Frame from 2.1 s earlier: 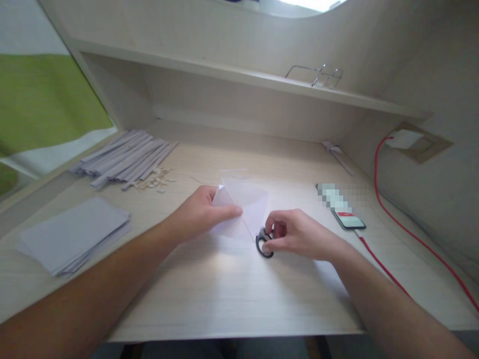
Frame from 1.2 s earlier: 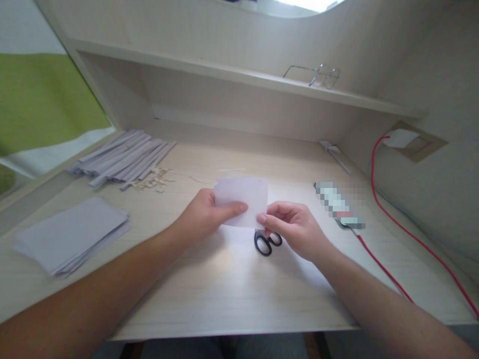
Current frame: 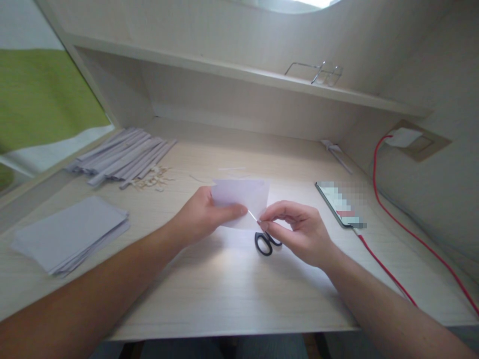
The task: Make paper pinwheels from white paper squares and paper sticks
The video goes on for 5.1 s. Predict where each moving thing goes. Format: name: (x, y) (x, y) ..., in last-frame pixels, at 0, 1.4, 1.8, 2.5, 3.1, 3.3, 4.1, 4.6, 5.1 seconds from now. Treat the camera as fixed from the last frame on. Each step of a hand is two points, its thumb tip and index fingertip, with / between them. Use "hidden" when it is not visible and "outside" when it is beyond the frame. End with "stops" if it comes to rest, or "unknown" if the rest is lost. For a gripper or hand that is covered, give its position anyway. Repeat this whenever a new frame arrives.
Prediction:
white paper square with diagonal cuts: (240, 203) (229, 191) (224, 183) (208, 170) (211, 173) (211, 173) (218, 181) (222, 189) (204, 172)
black-handled scissors: (263, 237) (263, 237) (262, 227) (270, 213) (268, 214) (268, 214) (272, 199) (277, 197) (262, 196)
left hand: (250, 212)/(245, 208) (240, 193)/(237, 191) (234, 187)/(232, 181) (220, 172)/(217, 163) (224, 176)/(221, 169) (223, 176)/(220, 168) (227, 186)/(223, 184) (228, 192)/(225, 191) (204, 169)/(202, 169)
right hand: (263, 224)/(261, 225) (266, 225)/(274, 230) (271, 234)/(276, 237) (262, 229)/(274, 227) (261, 233)/(276, 230) (261, 233)/(278, 230) (277, 205)/(280, 207) (276, 197)/(277, 198) (252, 191)/(252, 193)

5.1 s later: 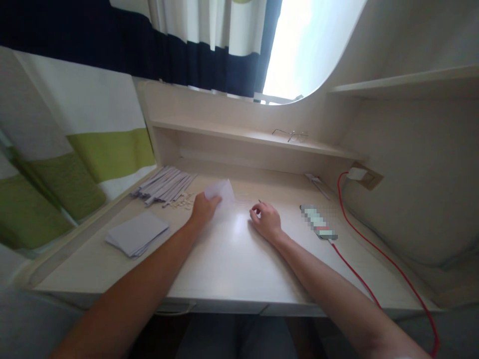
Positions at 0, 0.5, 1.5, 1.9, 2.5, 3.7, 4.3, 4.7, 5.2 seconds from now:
white paper square with diagonal cuts: (220, 195) (170, 174) (170, 176) (168, 174) (168, 173) (168, 172) (168, 172) (203, 190) (249, 220)
short cotton swab piece: hidden hidden hidden hidden hidden hidden (190, 202) (225, 195) (256, 216)
left hand: (221, 193)/(219, 194) (175, 177)/(173, 177) (171, 178)/(172, 177) (170, 177)/(171, 178) (170, 177)/(171, 176) (170, 176)/(170, 177) (170, 177)/(170, 178) (203, 195)/(203, 195) (248, 216)/(249, 208)
right hand: (253, 209)/(252, 211) (189, 202)/(191, 197) (183, 201)/(185, 196) (184, 198)/(187, 195) (186, 198)/(188, 194) (192, 201)/(194, 195) (187, 202)/(190, 198) (232, 195)/(225, 194) (259, 215)/(260, 220)

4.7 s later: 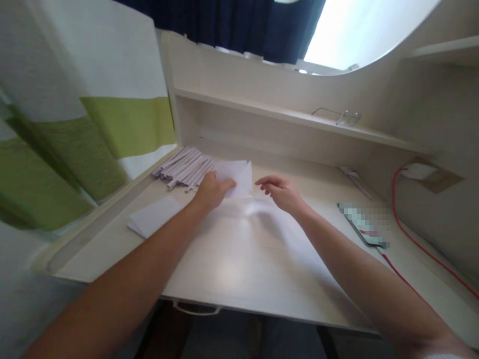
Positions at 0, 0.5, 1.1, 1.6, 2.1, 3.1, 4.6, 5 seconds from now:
white paper square with diagonal cuts: (234, 177) (292, 220) (279, 245) (278, 246) (280, 246) (287, 244) (291, 239) (291, 241)
short cotton swab piece: (255, 184) (302, 215) (291, 229) (298, 227) (291, 228) stops
left hand: (235, 184)/(234, 184) (292, 214)/(290, 204) (276, 226)/(282, 232) (276, 231)/(278, 238) (282, 230)/(276, 234) (286, 231)/(286, 235) (287, 232)/(292, 231) (290, 229)/(290, 231)
right hand: (264, 185)/(255, 183) (307, 215)/(305, 220) (296, 225)/(288, 224) (300, 226)/(298, 227) (293, 228)/(294, 229) (295, 230)/(296, 229) (297, 230)/(296, 230) (300, 230)/(296, 231)

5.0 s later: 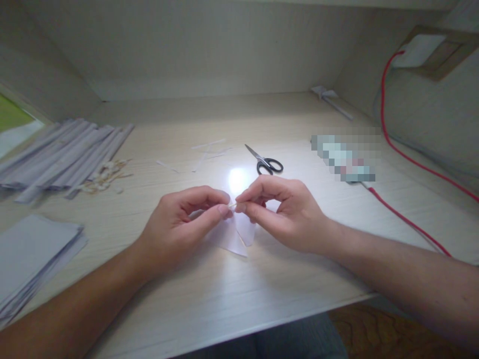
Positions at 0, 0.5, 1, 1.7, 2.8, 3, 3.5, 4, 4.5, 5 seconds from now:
white paper square with diagonal cuts: (233, 227) (232, 232) (232, 230) (230, 229) (232, 231) (232, 229) (234, 231) (229, 224) (230, 221) (232, 213)
right hand: (245, 206)/(240, 208) (240, 205)/(240, 205) (239, 206)/(239, 208) (241, 206)/(241, 207) (241, 208)/(239, 209) (243, 209)/(240, 211) (247, 210)/(238, 213) (245, 210)/(238, 212) (238, 210)/(241, 211) (237, 212)/(240, 211)

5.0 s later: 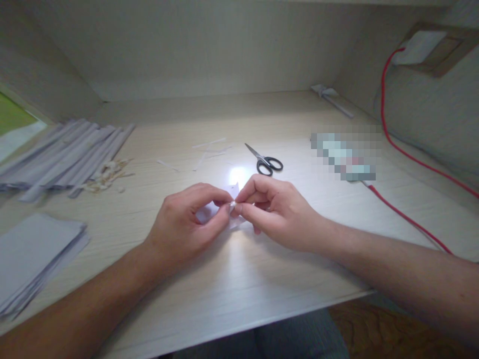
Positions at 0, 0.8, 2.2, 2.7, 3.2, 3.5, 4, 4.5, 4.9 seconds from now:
white paper square with diagonal cuts: (232, 211) (223, 213) (221, 211) (224, 210) (227, 221) (231, 210) (231, 215) stops
short cotton swab piece: (234, 204) (235, 207) (239, 196) (242, 188) (236, 198) (236, 202) (234, 205) stops
left hand: (229, 208)/(233, 206) (217, 199)/(226, 181) (205, 187)/(206, 191) (209, 187)/(213, 184) (224, 201)/(232, 201) (226, 204)/(233, 201) (227, 205)/(231, 198) (228, 207)/(232, 199) (229, 208)/(233, 200)
right hand: (237, 210)/(240, 209) (237, 211)/(241, 205) (243, 199)/(249, 196) (244, 191)/(252, 188) (241, 202)/(242, 200) (242, 205)/(243, 203) (242, 206)/(242, 207) (241, 208)/(240, 210) (242, 209)/(239, 211)

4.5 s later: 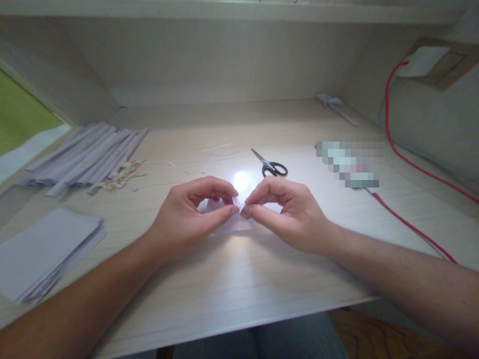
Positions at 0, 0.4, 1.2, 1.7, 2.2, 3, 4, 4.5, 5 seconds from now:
left hand: (236, 208)/(240, 200) (237, 209)/(241, 201) (234, 210)/(241, 207) (230, 210)/(242, 205) (228, 211)/(240, 207) (232, 213)/(240, 215) (232, 215)/(241, 214) (232, 209)/(236, 209) (233, 208)/(240, 210)

